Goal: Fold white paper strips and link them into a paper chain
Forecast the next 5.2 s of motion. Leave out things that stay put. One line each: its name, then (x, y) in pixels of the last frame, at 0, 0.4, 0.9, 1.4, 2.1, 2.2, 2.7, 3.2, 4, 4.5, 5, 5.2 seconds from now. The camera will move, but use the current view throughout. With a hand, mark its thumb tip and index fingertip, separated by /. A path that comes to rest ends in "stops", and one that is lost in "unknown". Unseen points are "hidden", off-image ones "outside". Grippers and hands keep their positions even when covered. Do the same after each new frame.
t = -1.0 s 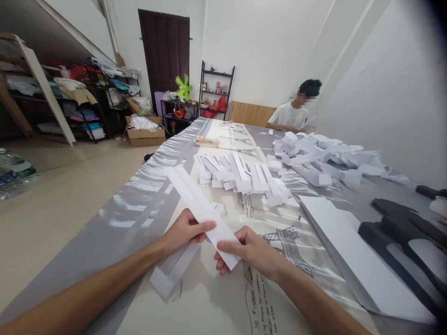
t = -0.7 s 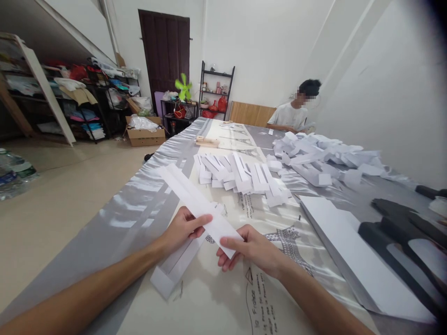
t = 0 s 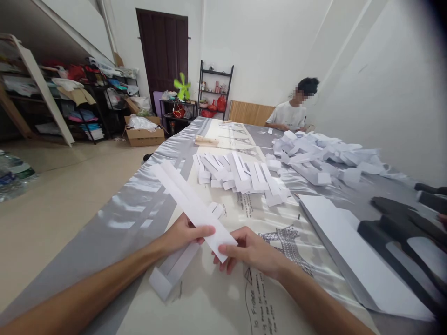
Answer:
long white paper strip: (195, 209) (201, 209) (210, 220) (215, 228) (216, 235) (217, 235) (224, 251) (229, 254) (235, 262) (221, 241) (210, 220) (207, 214)
left hand: (216, 229)/(207, 236) (208, 212)/(193, 227) (208, 208)/(191, 225) (210, 212)/(199, 230) (216, 221)/(208, 235) (215, 219)/(205, 234) (209, 210)/(190, 226) (202, 202)/(185, 218) (202, 202)/(189, 218) (188, 193)/(185, 201) (177, 184)/(174, 188) (174, 183)/(170, 190)
right hand: (219, 249)/(214, 260) (221, 238)/(223, 248) (220, 235)/(220, 244) (218, 234)/(220, 244) (216, 233)/(224, 247) (216, 232)/(224, 247) (215, 234)/(223, 247) (217, 234)/(220, 245) (217, 232)/(218, 239) (220, 240)/(226, 250) (231, 239)/(237, 249) (234, 239)/(236, 246)

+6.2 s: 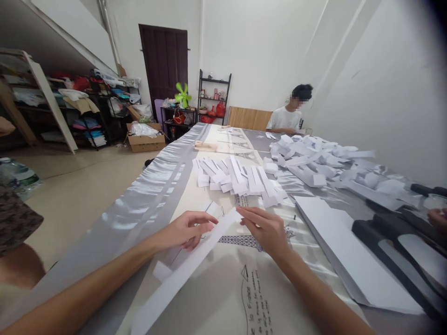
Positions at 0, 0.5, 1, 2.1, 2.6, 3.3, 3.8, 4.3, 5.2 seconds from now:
long white paper strip: (192, 263) (233, 262) (240, 260) (239, 261) (242, 269) (242, 270) (243, 270) (245, 270) (250, 277)
white paper strip with folded end: (183, 252) (186, 258) (183, 255) (184, 252) (186, 251) (187, 250) (187, 250) (186, 245) (179, 241)
left hand: (212, 223)/(216, 227) (220, 228)/(213, 233) (211, 214)/(211, 230) (209, 214)/(214, 221) (207, 209)/(213, 220) (208, 210)/(212, 220) (209, 212)/(214, 222) (207, 211)/(209, 213) (209, 228)/(206, 233)
right hand: (244, 215)/(234, 213) (231, 213)/(221, 211) (221, 230)/(212, 212) (216, 235)/(214, 245) (215, 236)/(214, 246) (215, 232)/(220, 250) (215, 230)/(217, 245) (217, 231)/(220, 243) (219, 242)/(221, 253)

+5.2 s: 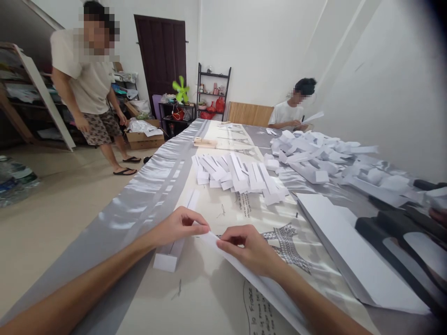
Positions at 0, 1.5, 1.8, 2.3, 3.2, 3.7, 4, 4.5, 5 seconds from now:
long white paper strip: (251, 278) (238, 262) (240, 263) (231, 245) (225, 245) (223, 245) (220, 243) (211, 240) (210, 238)
left hand: (209, 228)/(206, 233) (203, 221)/(202, 231) (203, 222)/(202, 231) (213, 215)/(211, 228) (211, 220)/(210, 230) stops
right hand: (220, 242)/(222, 254) (218, 236)/(223, 258) (217, 240)/(221, 258) (223, 223)/(222, 243) (220, 229)/(213, 244) (219, 232)/(214, 250) (217, 234)/(214, 254) (214, 239)/(211, 262) (211, 245)/(212, 261)

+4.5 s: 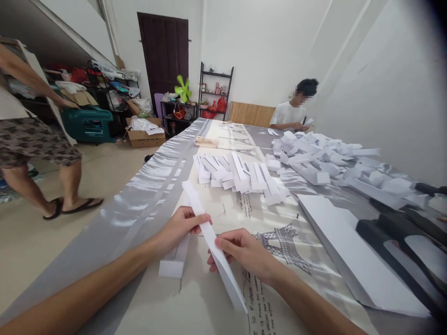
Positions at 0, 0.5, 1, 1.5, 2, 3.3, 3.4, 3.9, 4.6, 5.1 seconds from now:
long white paper strip: (212, 239) (211, 237) (211, 233) (209, 231) (206, 234) (205, 222) (205, 221) (202, 217) (194, 208) (192, 206)
left hand: (212, 217)/(207, 229) (211, 219)/(204, 231) (211, 215)/(202, 228) (211, 215)/(205, 226) (209, 222)/(205, 228) (207, 216)/(195, 235) (207, 215)/(195, 233) (203, 211)/(192, 228) (198, 203)/(187, 220) (196, 200)/(186, 218)
right hand: (215, 238)/(212, 260) (213, 244)/(213, 260) (214, 239)/(213, 254) (216, 234)/(209, 250) (213, 240)/(207, 257) (216, 235)/(211, 252) (216, 234)/(211, 250) (218, 233)/(211, 247) (220, 228)/(218, 245) (221, 227)/(218, 242)

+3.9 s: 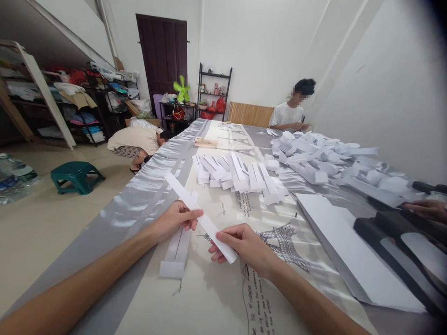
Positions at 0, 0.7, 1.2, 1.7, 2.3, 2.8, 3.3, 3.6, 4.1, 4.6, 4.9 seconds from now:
long white paper strip: (201, 217) (193, 208) (192, 206) (190, 207) (192, 212) (200, 220) (204, 226) (205, 226) (211, 234) (216, 236) (214, 238)
left hand: (203, 211)/(192, 228) (197, 203)/(187, 220) (195, 201)/(186, 218) (195, 201)/(186, 218) (196, 206)/(197, 215) (202, 207)/(204, 219) (205, 210)/(211, 220) (200, 204)/(207, 214) (194, 200)/(202, 210) (190, 194)/(196, 204) (207, 215)/(210, 227)
right hand: (217, 233)/(211, 246) (220, 228)/(217, 244) (220, 227)/(218, 241) (219, 227)/(216, 241) (216, 234)/(216, 254) (216, 234)/(214, 249) (217, 232)/(217, 252) (218, 231)/(220, 254) (217, 233)/(221, 255) (218, 233)/(219, 249) (217, 234)/(216, 249)

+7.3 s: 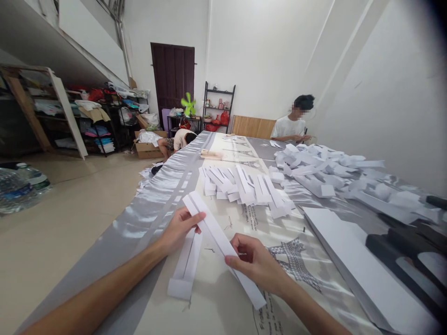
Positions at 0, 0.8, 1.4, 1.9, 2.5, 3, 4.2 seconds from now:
long white paper strip: (221, 244) (210, 242) (207, 229) (214, 243) (215, 256) (211, 257) (210, 256)
left hand: (205, 213)/(202, 220) (193, 199)/(191, 213) (203, 209)/(201, 218) (204, 218)/(201, 206) (205, 224)/(211, 217) (210, 231)/(213, 219) (209, 228)/(211, 220)
right hand: (224, 258)/(239, 258) (220, 269)/(223, 273) (220, 277)/(215, 234) (238, 266)/(219, 268) (223, 299)/(214, 300) (214, 306)/(208, 299) (208, 312)/(209, 311)

